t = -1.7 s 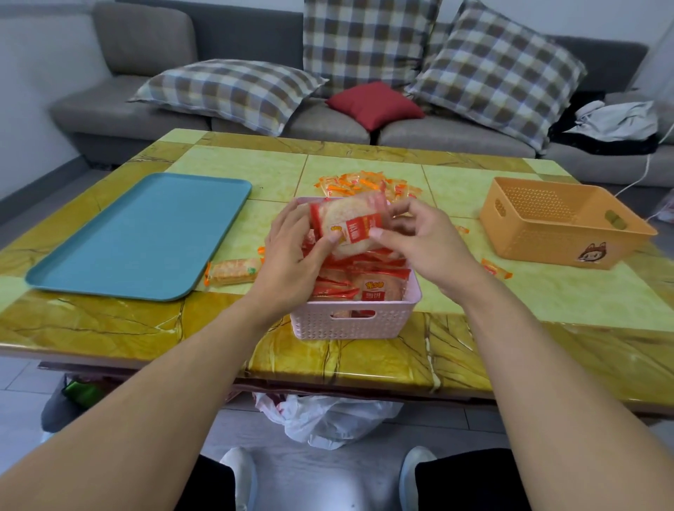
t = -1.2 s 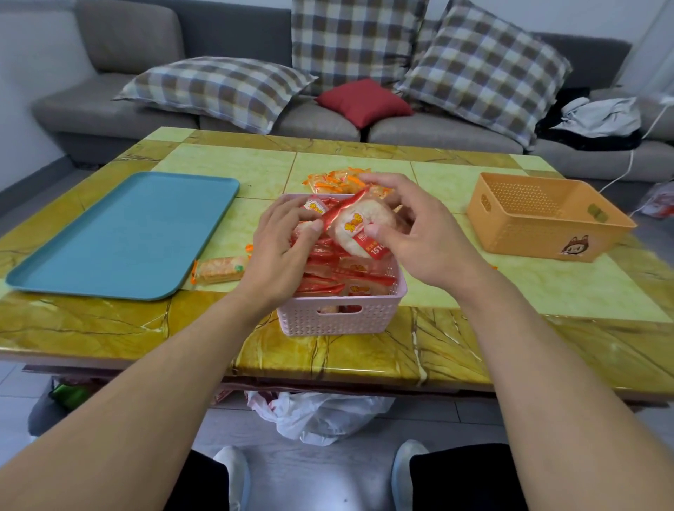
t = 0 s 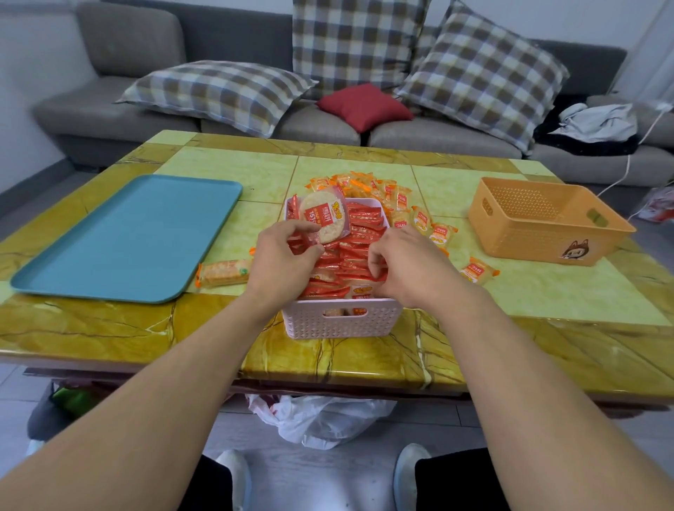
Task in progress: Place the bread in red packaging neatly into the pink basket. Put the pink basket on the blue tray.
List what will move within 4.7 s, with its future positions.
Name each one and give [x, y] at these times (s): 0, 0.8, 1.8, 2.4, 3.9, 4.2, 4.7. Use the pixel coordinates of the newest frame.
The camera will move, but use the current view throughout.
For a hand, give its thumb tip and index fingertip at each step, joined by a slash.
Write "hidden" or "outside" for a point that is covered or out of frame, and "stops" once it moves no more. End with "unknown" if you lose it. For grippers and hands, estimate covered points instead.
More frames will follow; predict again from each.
pink perforated basket: [339, 287] [339, 287] [339, 287] [345, 280] [330, 215] [269, 190] [142, 188]
round bread in red wrapper: [323, 216] [372, 227] [365, 291] [369, 290] hidden hidden hidden
left hand: [322, 241]/[319, 225] [329, 254]/[330, 238] [366, 269]/[346, 253] [360, 262]/[340, 232] [262, 222]/[275, 188] [206, 218]/[208, 190] [80, 223]/[63, 194]
right hand: [370, 290]/[380, 279] [385, 220]/[386, 202] [377, 292]/[371, 288] [372, 258]/[378, 242] [378, 210]/[387, 225] [343, 204]/[350, 181] [209, 211]/[238, 173]

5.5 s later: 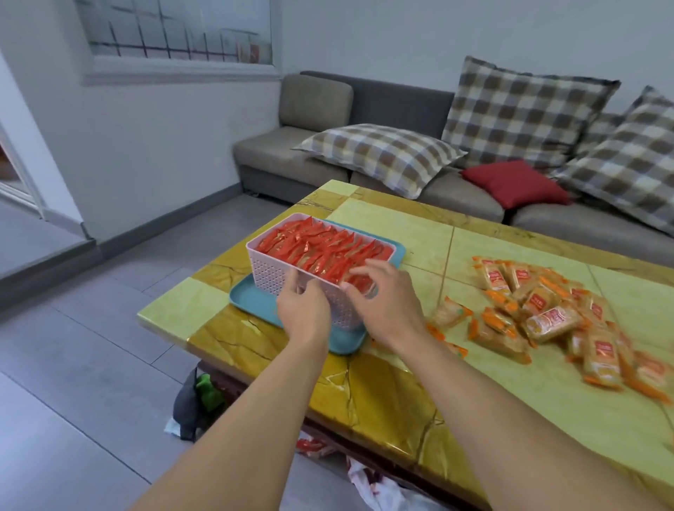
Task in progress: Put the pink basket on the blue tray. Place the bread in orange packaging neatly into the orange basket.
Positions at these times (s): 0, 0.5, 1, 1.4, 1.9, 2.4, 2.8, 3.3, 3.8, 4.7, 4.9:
pink perforated basket: [319, 269] [339, 253] [344, 243] [348, 240] stops
orange perforated basket: outside outside outside outside outside outside outside outside [600, 418] [559, 401] [559, 401]
bread in orange wrapper: [397, 341] [397, 341] [397, 341] [397, 341] [397, 341] [397, 341] [397, 341] [397, 341] [397, 341] [378, 335] [377, 334]
bread in orange wrapper: [437, 369] [437, 369] [437, 369] [437, 369] [437, 369] [437, 369] [437, 369] hidden hidden [445, 355] [446, 353]
left hand: [315, 283]/[319, 261] [336, 304]/[302, 285] [338, 304]/[306, 289] [327, 302]/[303, 288] [417, 308]/[391, 281] [554, 340]/[526, 316] [564, 330]/[541, 311] [512, 292]/[504, 293] [490, 361]/[492, 329] [453, 378]/[428, 335] [444, 370]/[425, 341]
right hand: [347, 282]/[352, 269] [368, 267]/[372, 270] [379, 255]/[380, 259] [379, 251]/[376, 251] [477, 290]/[466, 265] outside outside [601, 414]/[551, 393] [511, 420]/[497, 412] outside outside

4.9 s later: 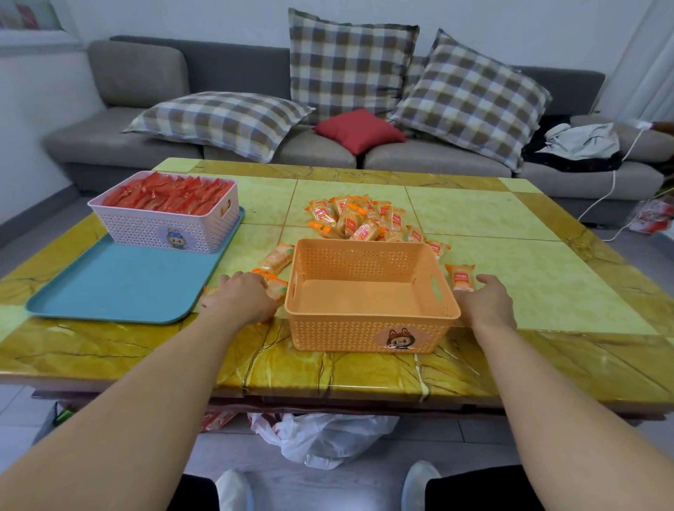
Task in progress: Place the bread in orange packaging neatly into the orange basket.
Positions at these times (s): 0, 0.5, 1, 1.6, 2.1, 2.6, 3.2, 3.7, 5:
bread in orange wrapper: [211, 294] [200, 262] [347, 263] [322, 300] stops
bread in orange wrapper: [274, 289] [260, 253] [288, 279] [330, 317] stops
bread in orange wrapper: [461, 279] [369, 262] [351, 315] stops
bread in orange wrapper: [276, 259] [276, 259] hidden hidden [287, 251] hidden hidden hidden hidden
bunch of orange-wrapped breads: hidden hidden hidden hidden [347, 217] [328, 229] [360, 232] [388, 302] [388, 302]
bunch of orange-wrapped breads: hidden hidden hidden hidden hidden hidden hidden [387, 233] [383, 171]
bunch of orange-wrapped breads: hidden hidden hidden hidden hidden hidden hidden [345, 242] [312, 234]
left hand: [275, 304]/[261, 285] [260, 269]/[246, 254] [342, 284]/[344, 251] [338, 250]/[334, 240] [300, 256]/[276, 258] [317, 230]/[311, 230] [320, 247]/[319, 246] [347, 248]/[329, 248] [317, 249]/[300, 232]
right hand: [454, 288]/[479, 277] [381, 286]/[372, 246] [415, 261]/[398, 238] [395, 253]/[403, 227] [324, 243]/[341, 191] [326, 234]/[321, 217] [368, 225]/[359, 213] [378, 226]/[393, 208] [375, 166]/[380, 142]

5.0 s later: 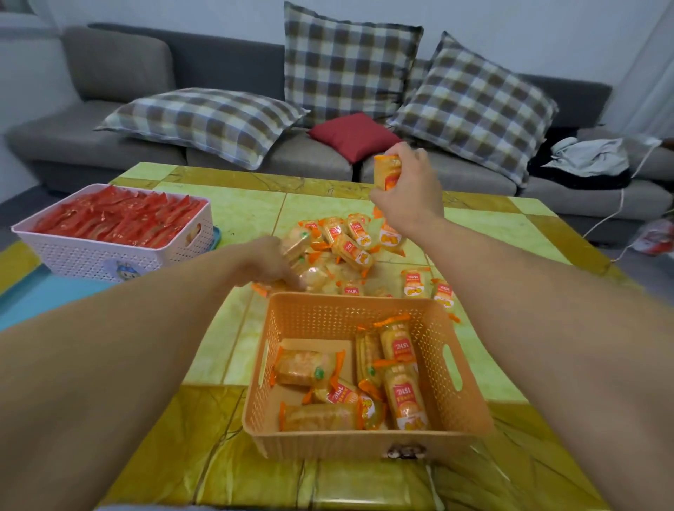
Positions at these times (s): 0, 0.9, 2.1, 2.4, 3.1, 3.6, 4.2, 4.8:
orange perforated basket: [363, 376] [365, 385] [360, 419] [364, 404] [364, 404] [364, 404] [358, 391] [340, 373]
bunch of orange-wrapped breads: [388, 200] [403, 361] [385, 419] [385, 419] [385, 419] [385, 419] hidden hidden
bunch of orange-wrapped breads: [298, 269] [344, 368] [334, 390] [334, 390] [334, 390] [334, 390] hidden hidden
pair of orange-wrapped breads: [428, 289] [428, 289] [419, 284] [418, 283] [409, 278] [413, 235] [337, 351] [331, 334]
bread in orange wrapper: hidden hidden [344, 288] [344, 288] [359, 276] [340, 264] hidden hidden
left hand: [303, 291]/[284, 266] [376, 361]/[340, 283] [274, 386]/[290, 350] [298, 329]/[283, 316] [354, 283]/[341, 279] [338, 263]/[310, 227] [301, 291]/[297, 289] [254, 316]/[269, 295]
right hand: [377, 192]/[384, 164] [430, 325]/[426, 306] [374, 275]/[368, 270] [402, 292]/[423, 271] [398, 290]/[407, 283] [385, 262]/[409, 232] [323, 378]/[337, 342] [430, 293]/[409, 287]

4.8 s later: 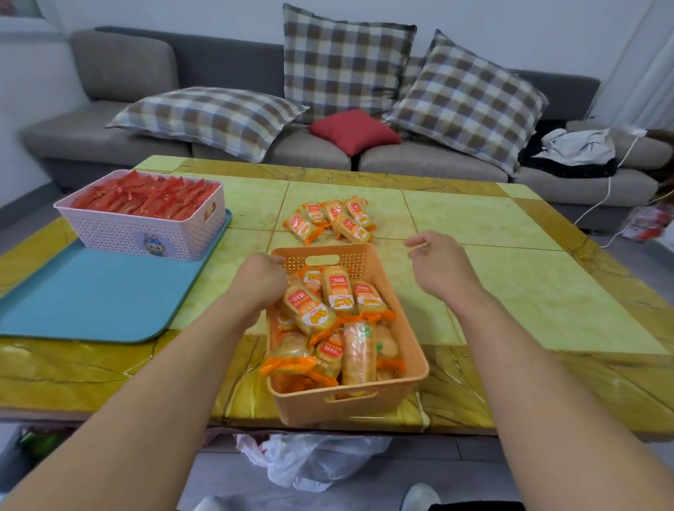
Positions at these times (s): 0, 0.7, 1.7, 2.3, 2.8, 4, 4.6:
orange perforated basket: [342, 334] [354, 326] stops
bunch of orange-wrapped breads: [309, 221] [309, 221] [324, 213] [316, 189] [317, 203] [331, 289] [327, 282]
bunch of orange-wrapped breads: [351, 220] [347, 217] [367, 206] [343, 181] [352, 200] [372, 293] [383, 293]
left hand: [267, 273]/[279, 259] [273, 204]/[298, 222] [313, 200]/[319, 191] [328, 204]/[327, 171] [336, 210]/[331, 171] [344, 239]/[340, 260] [323, 224]/[337, 240]
right hand: [418, 252]/[400, 247] [348, 216]/[369, 193] [349, 200]/[359, 201] [324, 177]/[320, 174] [321, 159]/[322, 169] [356, 243]/[369, 224] [363, 233]/[378, 223]

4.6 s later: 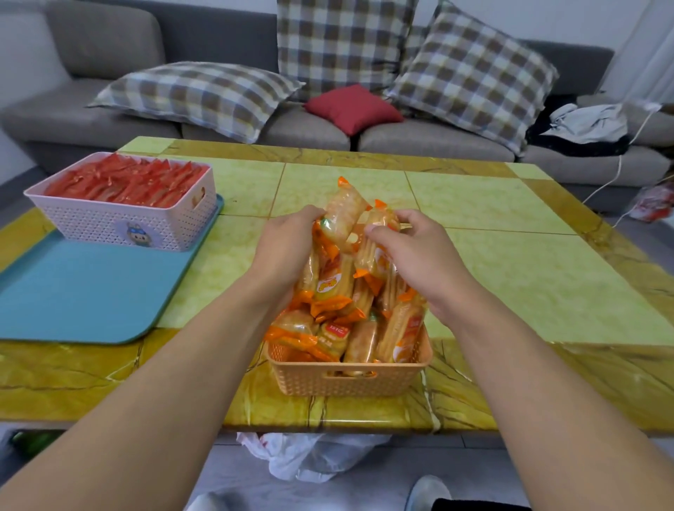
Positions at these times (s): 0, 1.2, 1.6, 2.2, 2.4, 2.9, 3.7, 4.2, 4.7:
bunch of orange-wrapped breads: [326, 276] [378, 293] stops
bunch of orange-wrapped breads: [388, 284] [453, 333] stops
bread in orange wrapper: [342, 213] [324, 206] [342, 189] [364, 231] [404, 210] [396, 228] [372, 235] [349, 247] [353, 245]
left hand: [321, 211]/[338, 229] [300, 219]/[320, 221] [310, 211]/[329, 224] [349, 248]/[344, 246] [391, 253]/[350, 236] [387, 227]/[386, 243] [381, 247]/[376, 239] [358, 252]/[348, 248] [368, 227]/[356, 216]
right hand: [367, 221]/[382, 209] [324, 223]/[346, 234] [330, 204]/[345, 204] [360, 235]/[374, 242] [397, 224]/[415, 224] [408, 237]/[400, 216] [397, 233]/[380, 231] [392, 263]/[388, 248] [378, 286]/[407, 272]

